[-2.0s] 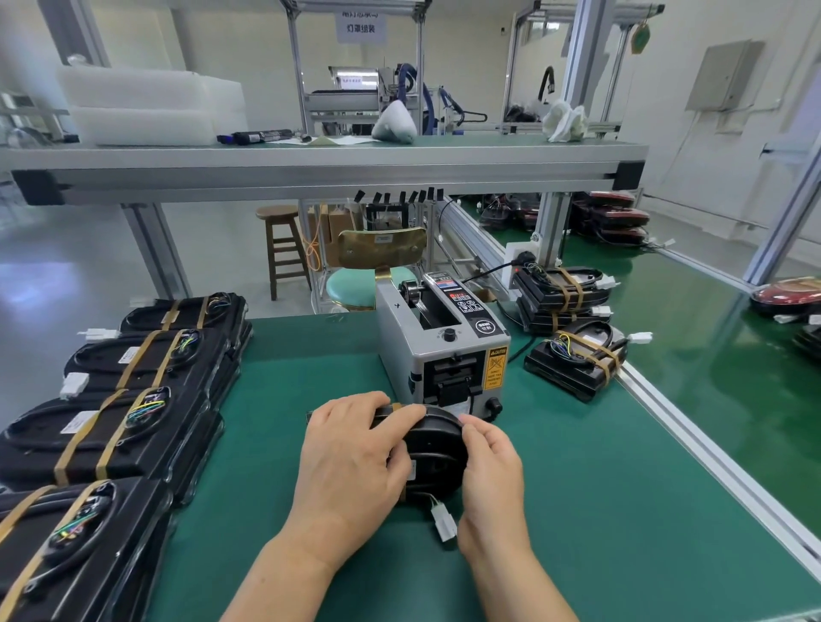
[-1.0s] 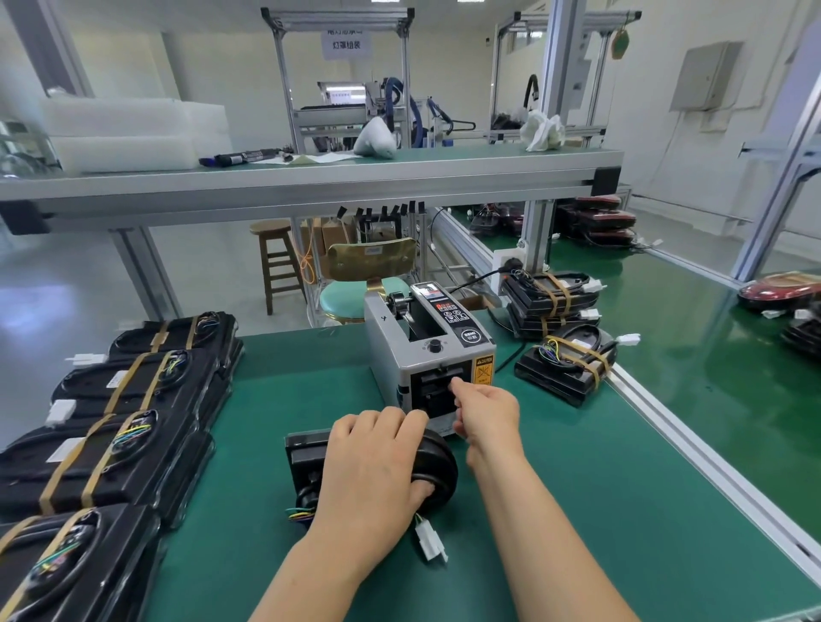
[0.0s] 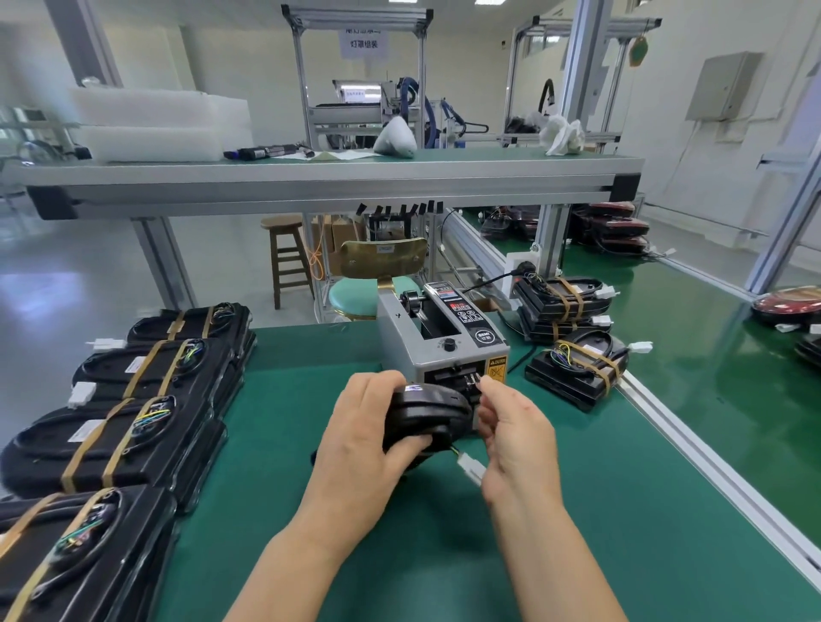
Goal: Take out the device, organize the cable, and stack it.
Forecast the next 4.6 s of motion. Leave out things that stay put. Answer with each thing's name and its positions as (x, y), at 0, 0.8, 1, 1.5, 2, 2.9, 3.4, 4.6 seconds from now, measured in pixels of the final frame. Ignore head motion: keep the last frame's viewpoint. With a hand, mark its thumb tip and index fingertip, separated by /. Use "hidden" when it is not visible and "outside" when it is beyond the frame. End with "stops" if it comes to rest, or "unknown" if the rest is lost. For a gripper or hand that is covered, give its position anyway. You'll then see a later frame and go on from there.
black lamp unit with tan bands and cable: (408, 430) (396, 445) (397, 444) (398, 444) (399, 441) (380, 442) (394, 443) (381, 454)
left hand: (424, 440)/(410, 389) (407, 445)/(404, 386) (407, 444)/(403, 387) (401, 445)/(407, 387) (398, 439)/(398, 384) (348, 436)/(399, 378) (369, 451)/(400, 391) (374, 492)/(369, 429)
right hand: (478, 381)/(482, 388) (433, 397)/(426, 391) (433, 398)/(426, 394) (430, 397)/(421, 395) (451, 407)/(443, 386) (467, 388)/(460, 398) (461, 384)/(461, 386) (390, 437)/(376, 439)

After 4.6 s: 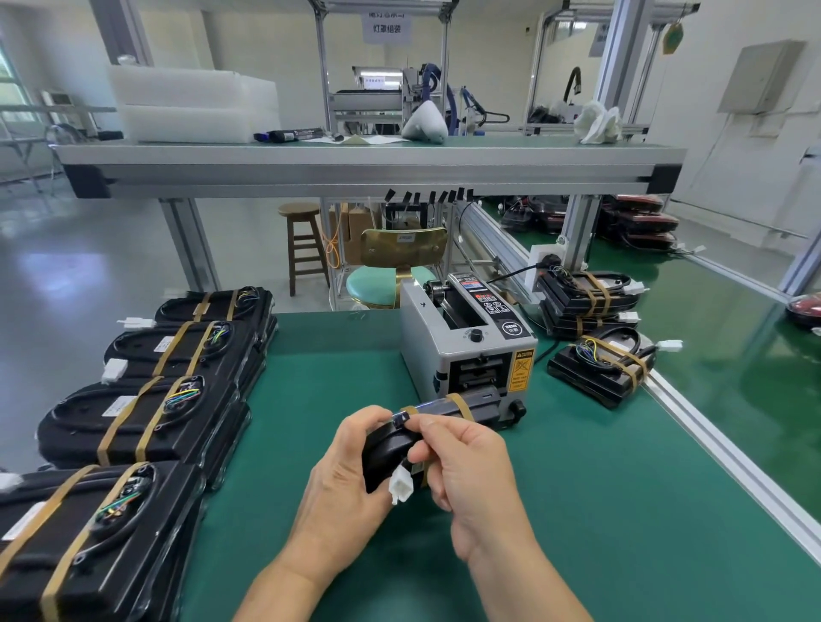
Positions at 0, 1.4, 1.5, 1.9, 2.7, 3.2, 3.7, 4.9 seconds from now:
black lamp unit with tan bands and cable: (408, 442) (418, 440) (418, 441) (429, 447) (432, 448) (430, 447) (426, 447) (422, 448)
left hand: (399, 479)/(397, 417) (396, 450)/(409, 405) (406, 390)/(418, 372) (429, 377)/(429, 372) (440, 375)/(432, 378) (439, 372)/(437, 379) (453, 412)/(429, 415) (448, 455)/(433, 414)
right hand: (418, 425)/(404, 427) (456, 398)/(473, 377) (456, 399)/(472, 381) (460, 404)/(473, 384) (458, 412)/(473, 391) (455, 411)/(471, 392) (454, 393)/(462, 392) (490, 372)/(489, 384)

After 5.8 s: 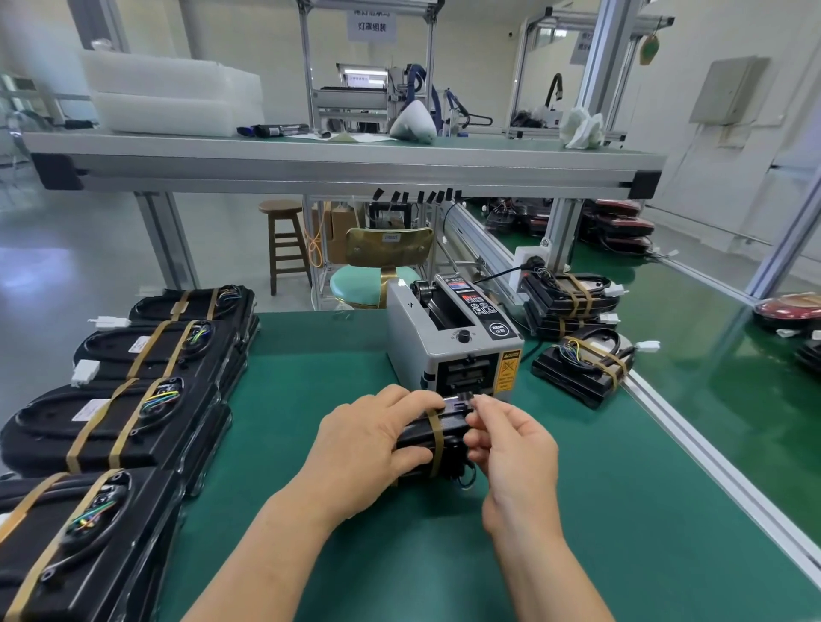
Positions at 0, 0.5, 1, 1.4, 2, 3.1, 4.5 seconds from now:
black lamp unit with tan bands and cable: (408, 444) (410, 442) (416, 442) (415, 442) (411, 441) (334, 436) (178, 272)
left hand: (432, 442)/(441, 393) (431, 443)/(440, 390) (435, 442)/(460, 388) (436, 437)/(458, 387) (404, 462)/(388, 389) (296, 404)/(302, 402) (146, 254)/(125, 261)
right hand: (477, 398)/(471, 406) (472, 404)/(461, 411) (472, 404)/(462, 410) (489, 410)/(488, 396) (461, 385)/(459, 401) (363, 465)/(391, 415) (305, 406)/(298, 416)

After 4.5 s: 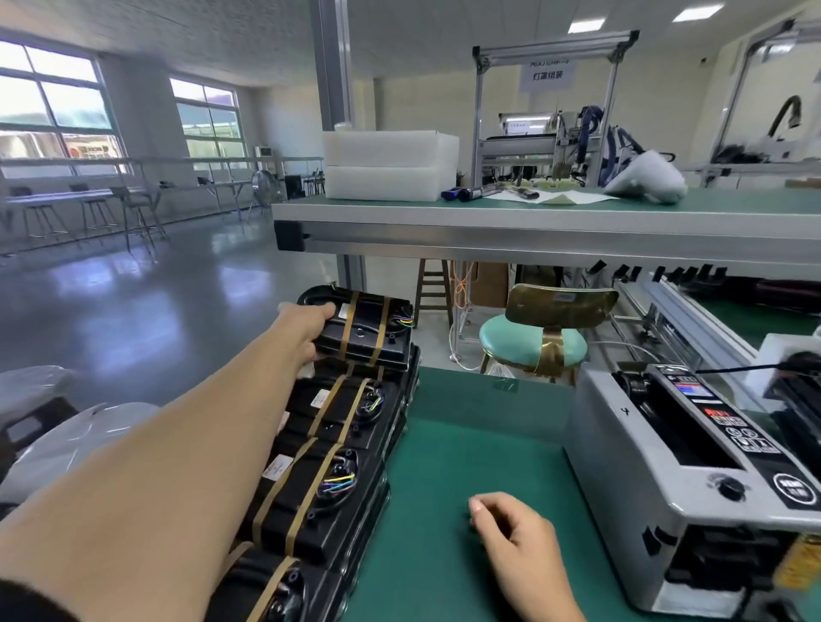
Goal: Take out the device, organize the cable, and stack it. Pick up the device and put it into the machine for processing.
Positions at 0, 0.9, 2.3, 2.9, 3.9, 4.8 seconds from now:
black lamp unit with tan bands and cable: (359, 326) (368, 347) stops
left hand: (338, 309)/(319, 312) (340, 329)/(339, 343) (492, 424)/(460, 395) outside outside outside
right hand: (470, 510)/(464, 524) (472, 466)/(473, 490) (537, 577)/(528, 563) outside outside outside

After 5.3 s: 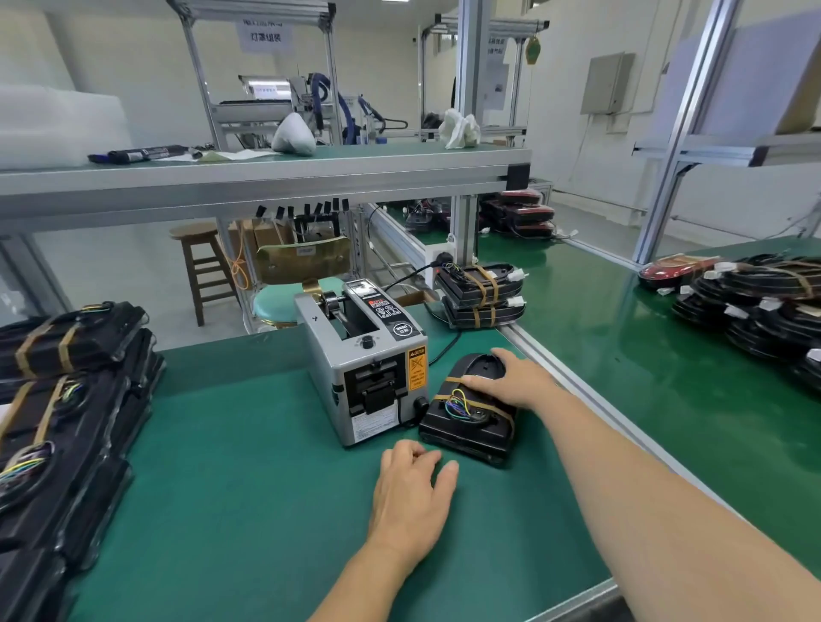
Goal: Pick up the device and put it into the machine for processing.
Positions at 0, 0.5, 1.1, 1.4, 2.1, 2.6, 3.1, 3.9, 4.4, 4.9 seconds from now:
black lamp unit with tan bands and cable: (475, 407) (467, 437) (367, 400) (317, 415) (287, 426) (285, 430) (280, 428) (280, 427) (285, 431) (293, 433)
left hand: (451, 456)/(442, 444) (463, 459)/(436, 451) (380, 415)/(335, 348) (321, 423)/(303, 350) (261, 375)/(247, 386) (258, 374)/(252, 388) (264, 371)/(256, 388) (256, 367)/(248, 385) (267, 380)/(259, 394) (275, 385)/(266, 399)
right hand: (461, 376)/(496, 353) (470, 413)/(519, 409) (386, 408)/(379, 436) (330, 430)/(326, 421) (302, 447)/(314, 419) (347, 420)/(336, 427) (399, 386)/(396, 386) (397, 389)/(390, 387) (387, 371)/(386, 387) (385, 382)/(381, 390)

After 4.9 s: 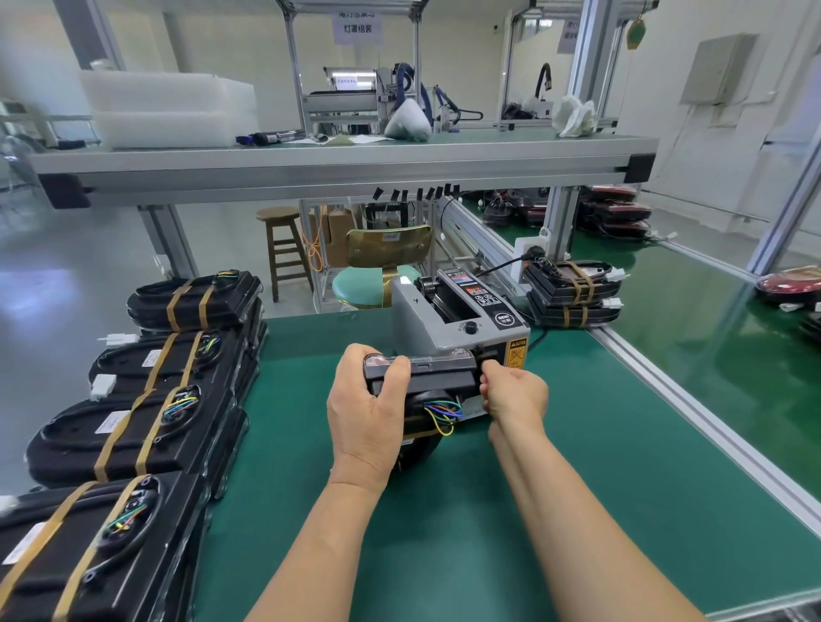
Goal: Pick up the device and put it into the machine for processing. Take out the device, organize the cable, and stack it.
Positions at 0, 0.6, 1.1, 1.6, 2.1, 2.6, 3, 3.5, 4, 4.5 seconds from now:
black lamp unit with tan bands and cable: (418, 404) (411, 405) (409, 404) (406, 403) (399, 404) (403, 404) (394, 405) (387, 408) (404, 420) (413, 430)
left hand: (400, 357)/(388, 370) (397, 353)/(386, 365) (392, 352)/(378, 364) (398, 350)/(373, 364) (394, 353)/(366, 366) (395, 356)/(366, 369) (394, 356)/(349, 346) (417, 400)/(400, 328) (401, 409)/(389, 353) (395, 420)/(376, 372)
right hand: (483, 370)/(481, 376) (452, 357)/(436, 355) (435, 366)/(417, 362) (428, 367)/(410, 369) (422, 369)/(403, 368) (452, 351)/(455, 330) (438, 349)/(419, 338) (426, 350)/(403, 357) (492, 365)/(486, 370) (482, 370)/(479, 370)

